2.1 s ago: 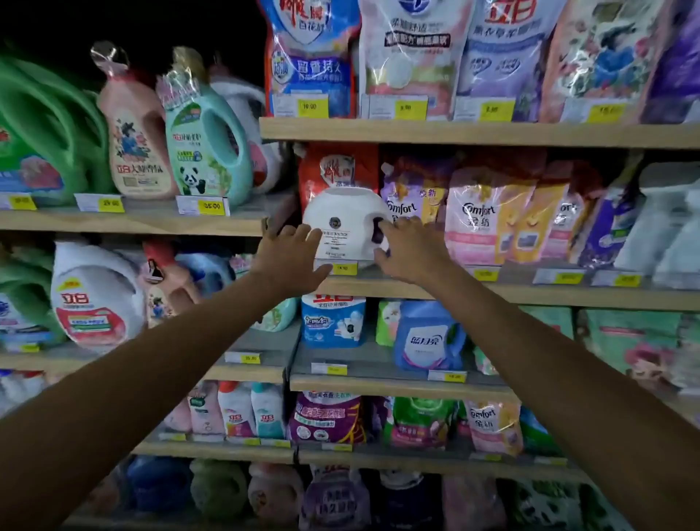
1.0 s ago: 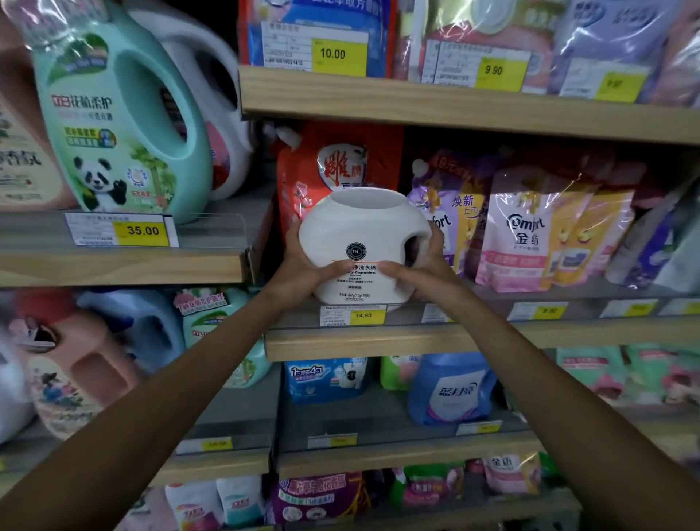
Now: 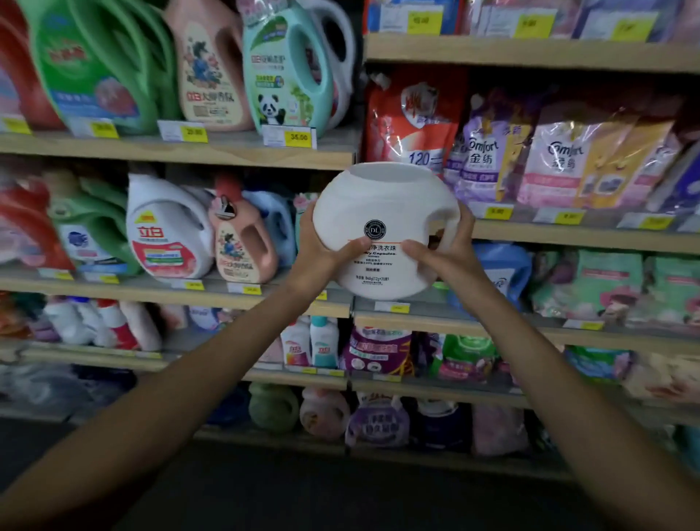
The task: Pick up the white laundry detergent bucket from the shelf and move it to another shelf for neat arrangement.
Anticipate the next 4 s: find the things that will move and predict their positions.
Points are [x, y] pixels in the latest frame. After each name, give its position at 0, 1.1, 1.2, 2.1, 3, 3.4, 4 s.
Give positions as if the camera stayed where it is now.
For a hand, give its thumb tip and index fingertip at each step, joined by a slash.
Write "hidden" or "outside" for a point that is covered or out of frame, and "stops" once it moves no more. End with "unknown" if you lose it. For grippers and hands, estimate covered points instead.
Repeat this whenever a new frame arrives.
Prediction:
white laundry detergent bucket: [385, 230] outside outside outside outside outside outside
left hand: [371, 242]/[333, 203] outside outside outside outside outside outside
right hand: [400, 241]/[450, 199] outside/[14, 223] outside outside outside outside outside

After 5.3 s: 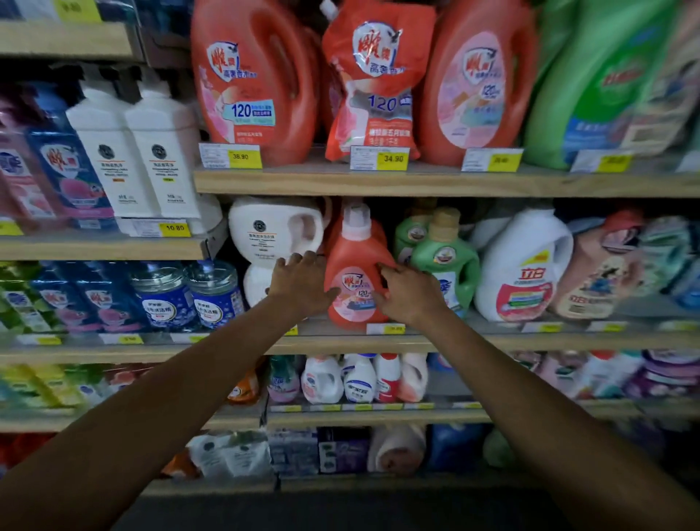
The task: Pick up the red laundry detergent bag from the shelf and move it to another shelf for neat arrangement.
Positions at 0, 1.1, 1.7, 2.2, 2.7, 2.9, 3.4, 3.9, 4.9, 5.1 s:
red laundry detergent bag: [375, 82] [375, 82] [377, 81] [380, 79] [390, 42] [405, 18] [569, 30] outside outside outside
left hand: [336, 283]/[319, 256] [365, 110]/[342, 76] [379, 121]/[352, 83] [369, 136]/[359, 113] [381, 100]/[357, 75] [391, 86]/[366, 61] [532, 127]/[505, 81] outside outside outside
right hand: [372, 287]/[383, 267] [412, 120]/[427, 103] [370, 124]/[399, 118] [381, 136]/[385, 128] [383, 111]/[392, 96] [394, 100]/[405, 81] [534, 146]/[549, 99] outside outside outside

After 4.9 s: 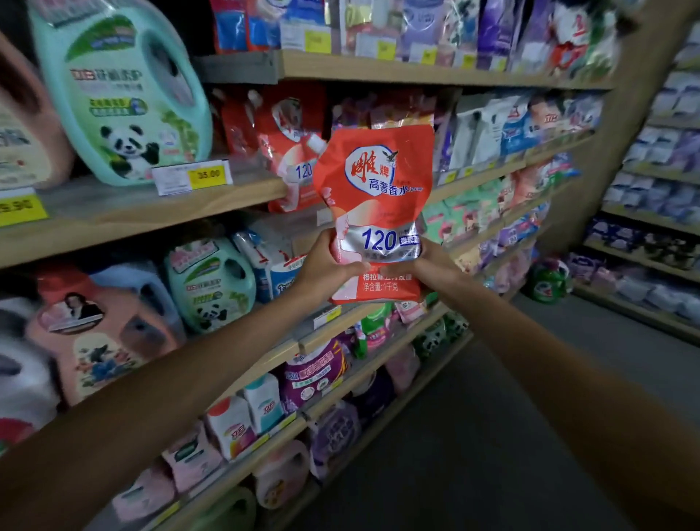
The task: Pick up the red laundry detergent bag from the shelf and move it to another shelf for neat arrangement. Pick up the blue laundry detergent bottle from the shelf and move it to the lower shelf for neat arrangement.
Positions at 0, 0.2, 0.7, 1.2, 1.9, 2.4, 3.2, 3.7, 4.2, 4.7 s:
red laundry detergent bag: [376, 210] [390, 191] [354, 158] [314, 146] [300, 150] [304, 149] [310, 183] stops
left hand: [368, 266]/[351, 237] [388, 235]/[370, 213] [363, 189]/[335, 173] [327, 174]/[300, 156] [316, 186]/[284, 166] [322, 177]/[286, 158] [371, 254]/[347, 239] [408, 270]/[388, 253] [392, 266]/[365, 252] [385, 257]/[357, 248]
right hand: [378, 273]/[383, 247] [398, 240]/[399, 222] [370, 188]/[368, 177] [336, 177]/[328, 164] [321, 198]/[311, 178] [325, 173]/[318, 167] [383, 232]/[373, 223] [424, 251]/[416, 247] [402, 256]/[405, 239] [388, 257]/[388, 238]

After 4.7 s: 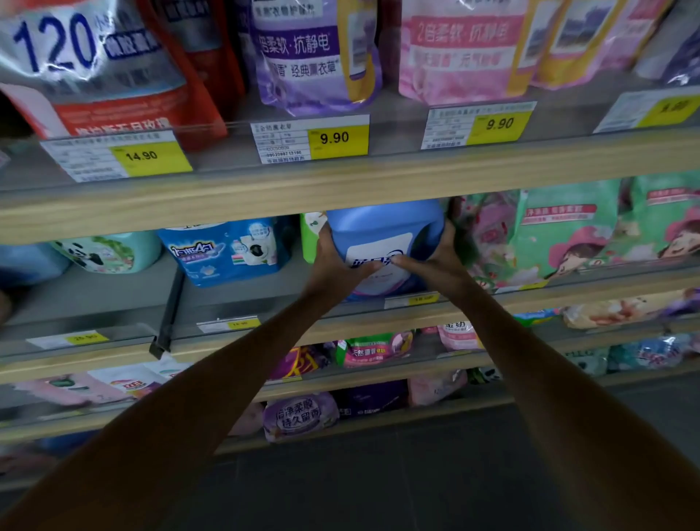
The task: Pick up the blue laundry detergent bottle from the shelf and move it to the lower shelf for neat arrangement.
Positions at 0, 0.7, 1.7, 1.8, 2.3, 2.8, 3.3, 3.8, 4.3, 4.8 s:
blue laundry detergent bottle: [385, 246] [302, 254] [238, 281] [229, 300] outside outside outside outside outside outside
left hand: [381, 264]/[342, 223] [297, 284]/[295, 260] [230, 330]/[233, 292] [214, 342]/[219, 298] outside outside outside outside outside outside
right hand: [398, 264]/[430, 221] [313, 261]/[348, 214] [293, 289]/[286, 283] [288, 302]/[284, 289] outside outside outside outside outside outside

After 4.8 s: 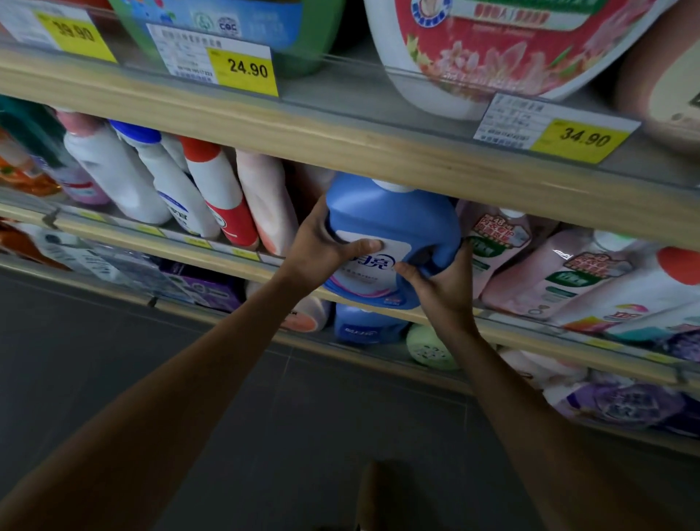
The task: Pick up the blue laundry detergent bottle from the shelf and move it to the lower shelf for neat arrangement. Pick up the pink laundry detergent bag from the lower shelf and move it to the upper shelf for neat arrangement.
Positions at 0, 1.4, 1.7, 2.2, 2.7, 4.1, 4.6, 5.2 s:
blue laundry detergent bottle: [388, 239] [379, 224] [379, 224] [378, 228] [378, 228] [378, 228] hidden hidden
left hand: [378, 247]/[353, 199] [354, 248]/[334, 199] [354, 258]/[335, 209] [351, 304]/[320, 275] [346, 363]/[319, 320] unknown
right hand: [393, 262]/[437, 237] [381, 247]/[423, 223] [380, 260]/[421, 238] [381, 300]/[406, 281] [392, 364]/[404, 342] unknown

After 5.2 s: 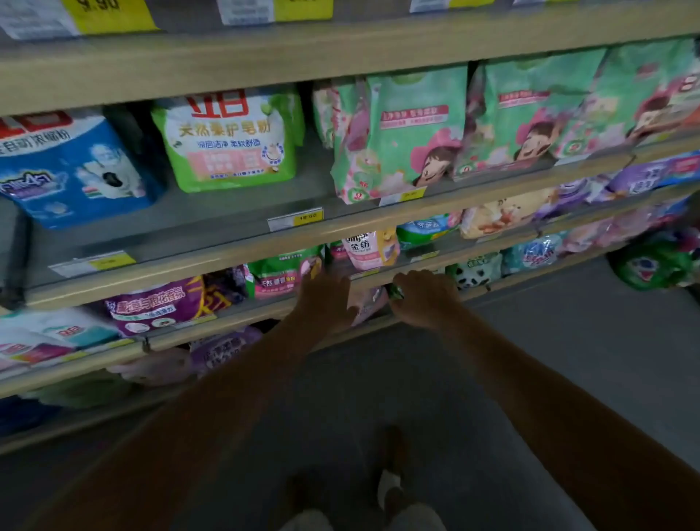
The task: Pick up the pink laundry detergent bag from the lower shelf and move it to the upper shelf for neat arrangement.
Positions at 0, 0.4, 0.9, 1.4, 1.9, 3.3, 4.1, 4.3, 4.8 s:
pink Comfort detergent bag: [371, 249] [371, 249] [369, 246] [373, 244] [375, 278] [288, 251] outside outside outside
left hand: [356, 302]/[341, 278] [377, 286]/[360, 267] [375, 257]/[353, 254] [369, 248]/[362, 253] [372, 297]/[369, 294] [262, 324]/[271, 271] outside outside outside
right hand: [391, 298]/[398, 281] [394, 277]/[399, 264] [372, 255]/[384, 254] [380, 248]/[383, 247] [386, 297]/[388, 302] [342, 328]/[372, 320] outside outside outside

